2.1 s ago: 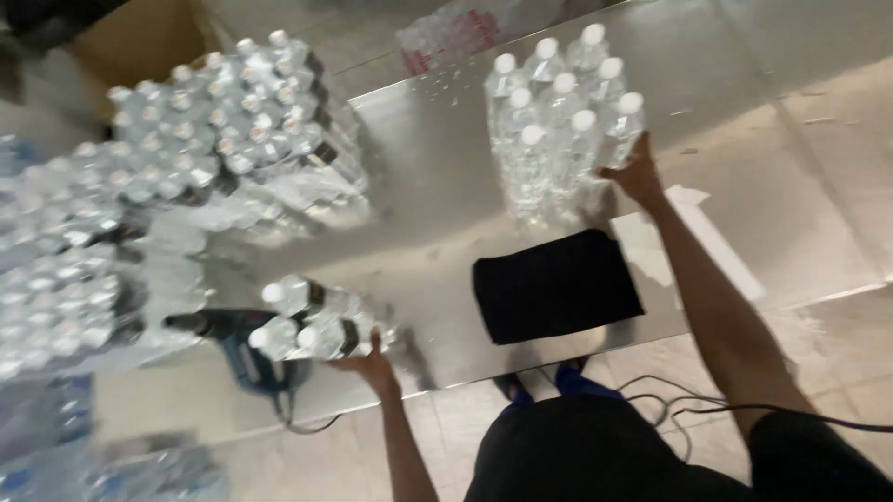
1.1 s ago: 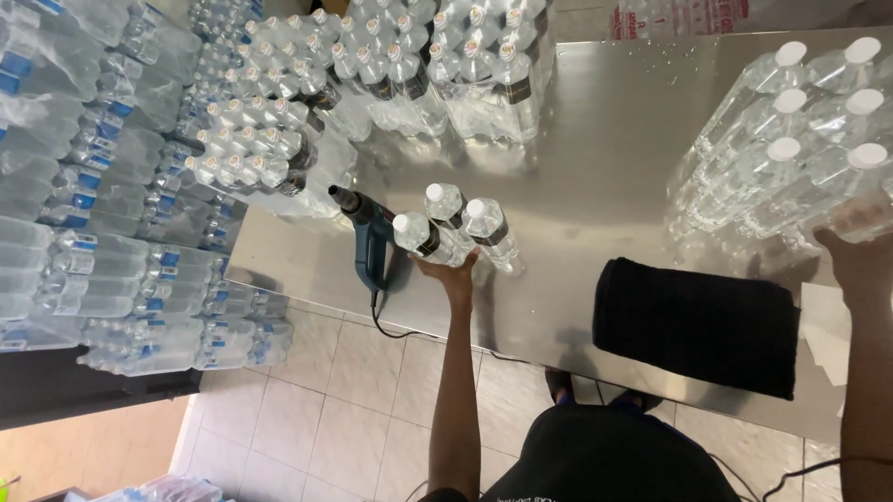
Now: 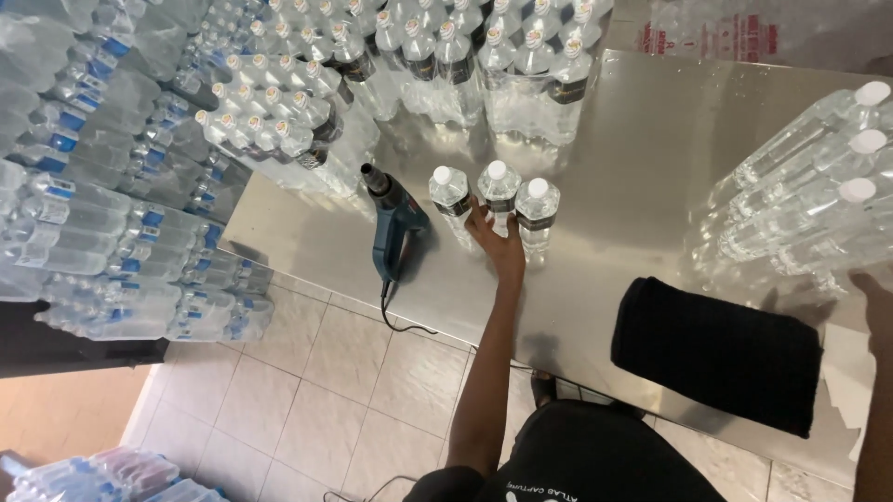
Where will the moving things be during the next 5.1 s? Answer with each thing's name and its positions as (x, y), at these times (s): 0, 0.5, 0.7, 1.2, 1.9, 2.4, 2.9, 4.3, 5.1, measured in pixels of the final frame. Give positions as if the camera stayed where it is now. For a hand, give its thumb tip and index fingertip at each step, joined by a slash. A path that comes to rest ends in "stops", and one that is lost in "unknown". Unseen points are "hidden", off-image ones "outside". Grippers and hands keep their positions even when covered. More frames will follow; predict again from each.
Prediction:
clear water bottle with white cap: outside outside outside outside outside outside (876, 272) (717, 352) (718, 351)
black cloth: (716, 354) (716, 354) (716, 354) (716, 354) (716, 354) (716, 354) (711, 341) (708, 340) (696, 333)
left hand: (511, 217)/(472, 198) (513, 200)/(480, 178) (509, 197)/(479, 180) (512, 200)/(489, 171) (500, 196)/(486, 170) (566, 296)/(564, 284) (660, 347)/(659, 323) (658, 288)/(646, 308) (694, 324)/(684, 307)
right hand: (849, 262)/(863, 307) (764, 285)/(821, 256) (736, 285)/(778, 252) (648, 257)/(658, 217) (786, 285)/(809, 249) outside (849, 273)/outside (788, 350)/(801, 353) (715, 318)/(734, 288)

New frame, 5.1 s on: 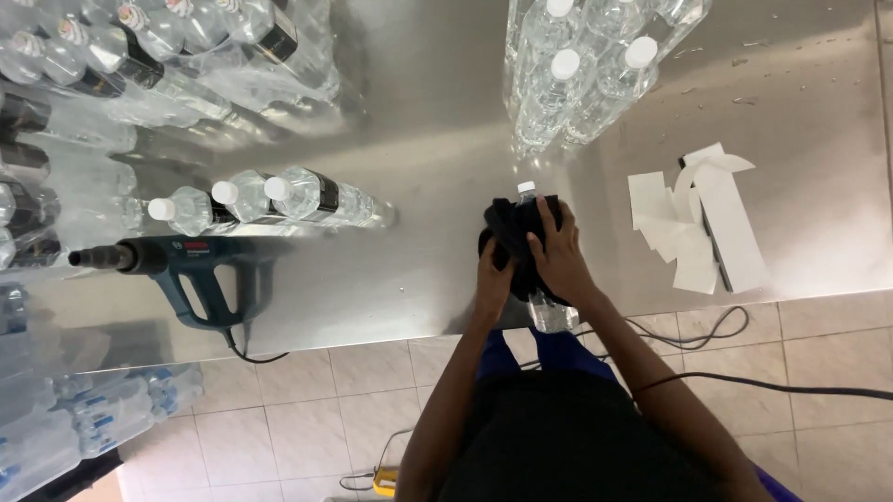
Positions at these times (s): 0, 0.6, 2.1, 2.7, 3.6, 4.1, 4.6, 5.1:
black cloth: (527, 248) (531, 237) (525, 233) (529, 242) (545, 243) stops
pile of white backing papers: (675, 223) (675, 223) (675, 223) (675, 223) (675, 223) (692, 224) (709, 216) (704, 255)
left hand: (519, 244)/(511, 227) (524, 238)/(513, 211) (506, 225)/(510, 206) (486, 233)/(482, 222) (498, 262)/(499, 232) (498, 259)/(497, 232) (500, 256)/(499, 229) (491, 261)/(491, 234)
right hand: (530, 235)/(536, 197) (525, 207)/(541, 192) (529, 219)/(548, 194) (579, 239)/(607, 216) (633, 242)/(638, 221) (659, 207)/(659, 178) (686, 241)/(692, 224) (697, 242)/(704, 216)

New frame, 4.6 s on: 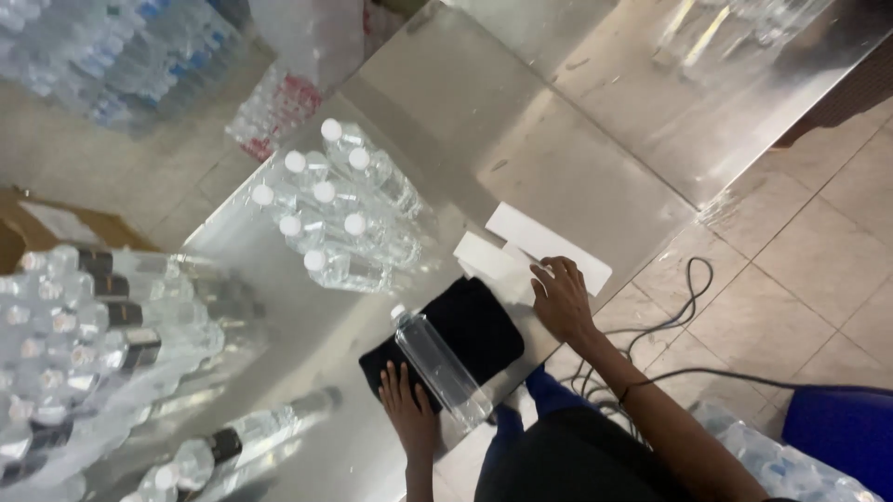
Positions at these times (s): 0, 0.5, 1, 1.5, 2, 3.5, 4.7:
clear water bottle with white cap: (441, 368) (441, 368) (442, 399) (439, 379) stops
black label with white reverse: hidden (541, 249) (471, 321) (504, 454) (463, 423) (476, 401) (560, 320)
pile of white backing papers: (505, 268) (500, 286) stops
left hand: (416, 382)/(402, 360) (413, 391)/(400, 368) (430, 393)/(396, 350) (440, 414)/(437, 389) (429, 414)/(423, 390) (447, 379)/(451, 366) (495, 301)/(479, 283)
right hand: (536, 278)/(531, 262) (550, 269)/(535, 251) (508, 333)/(496, 306) (473, 414)/(457, 392) (454, 408)/(449, 390) (477, 405)/(475, 370) (594, 290)/(599, 294)

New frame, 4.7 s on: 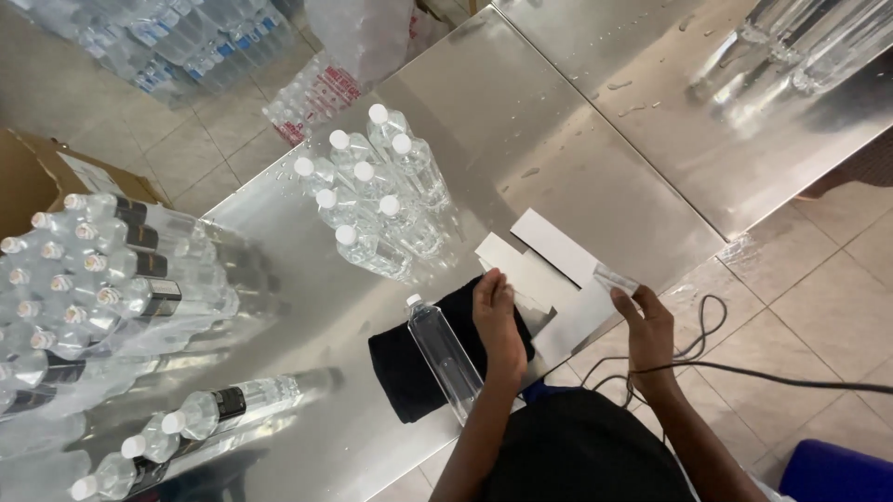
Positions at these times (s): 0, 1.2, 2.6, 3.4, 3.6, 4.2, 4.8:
black label with white reverse: (575, 315) (549, 327) (575, 331) (613, 306) (610, 299) (623, 291) (621, 284)
white backing paper strip: hidden (516, 331) (491, 322) (508, 307) (515, 306) (546, 284) (545, 280)
left hand: (513, 289)/(500, 269) (493, 332)/(500, 327) (500, 327)/(526, 314) (518, 302)/(528, 294) (522, 305)/(525, 282) (591, 313)/(582, 292) (557, 302)/(569, 312)
right hand: (615, 289)/(618, 295) (566, 337)/(556, 311) (603, 324)/(589, 294) (602, 303)/(601, 282) (614, 295)/(610, 276) (606, 295)/(608, 281) (602, 283)/(603, 274)

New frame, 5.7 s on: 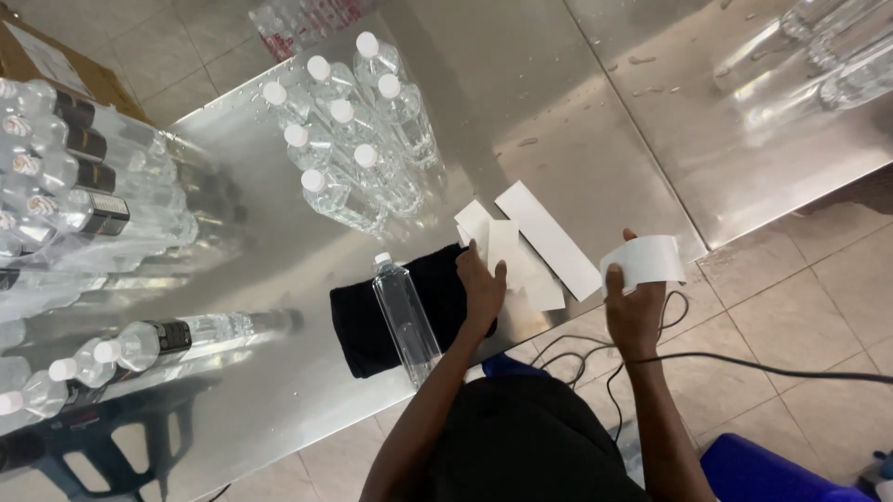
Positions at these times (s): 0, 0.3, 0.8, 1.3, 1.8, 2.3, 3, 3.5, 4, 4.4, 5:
clear water bottle with white cap: (407, 322) (407, 322) (407, 322) (407, 322) (407, 322) (407, 322) (407, 322) (414, 319) (369, 323) (381, 340) (319, 407)
black label with white reverse: (642, 262) (550, 281) (432, 317) (450, 369) (404, 315) (400, 289) (398, 287) (403, 289) (365, 309) (370, 318) (337, 421)
left hand: (504, 261)/(483, 244) (538, 325)/(524, 285) (447, 352)/(448, 342) (408, 348)/(430, 340) (376, 321)/(376, 336) (377, 299)/(374, 303) (375, 296)/(370, 300) (388, 296)/(386, 300) (339, 299)/(332, 293) (331, 320)/(330, 307) (315, 364)/(304, 370)
right hand: (612, 270)/(624, 239) (536, 292)/(534, 267) (450, 364)/(462, 305) (453, 333)/(441, 350) (430, 302)/(438, 295) (414, 271)/(432, 272) (412, 269)/(427, 274) (410, 275)/(425, 277) (377, 284)/(394, 273) (376, 339)/(421, 297) (264, 493)/(293, 397)

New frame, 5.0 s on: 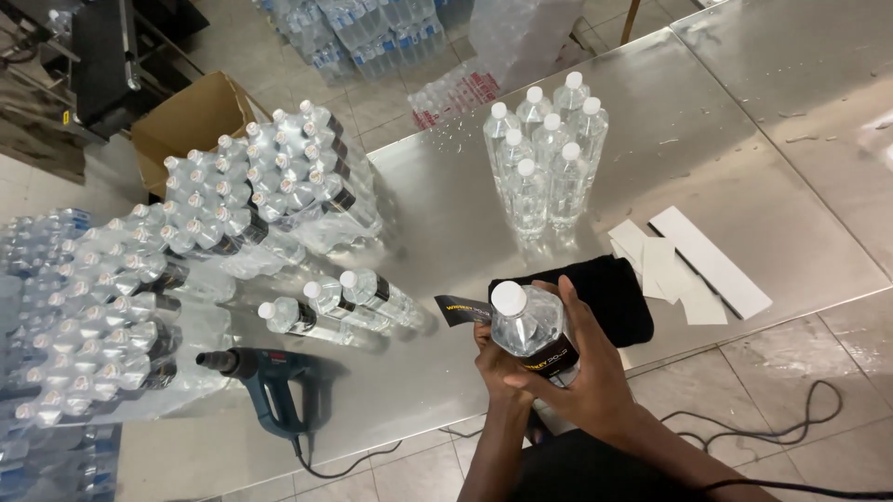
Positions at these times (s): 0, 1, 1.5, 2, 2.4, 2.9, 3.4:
clear water bottle with white cap: (537, 335) (594, 317) (571, 385) (531, 425) (440, 406) (324, 385) (307, 359)
black label with white reverse: (547, 354) (575, 287) (572, 374) (531, 421) (443, 408) (318, 386) (307, 362)
clear water bottle with white cap: (567, 185) (567, 185) (567, 185) (567, 185) (567, 185) (567, 185) (581, 208)
left hand: (502, 325)/(491, 330) (642, 373)/(573, 324) (623, 466)/(575, 394) (552, 484)/(532, 411) (468, 420)/(427, 385) (342, 378)/(301, 383) (328, 350)/(281, 354)
right hand: (510, 379)/(568, 282) (567, 326)/(574, 286) (566, 386)/(541, 333) (532, 442)/(499, 379) (490, 390)/(471, 331) (558, 211)/(587, 168) (568, 231)/(609, 188)

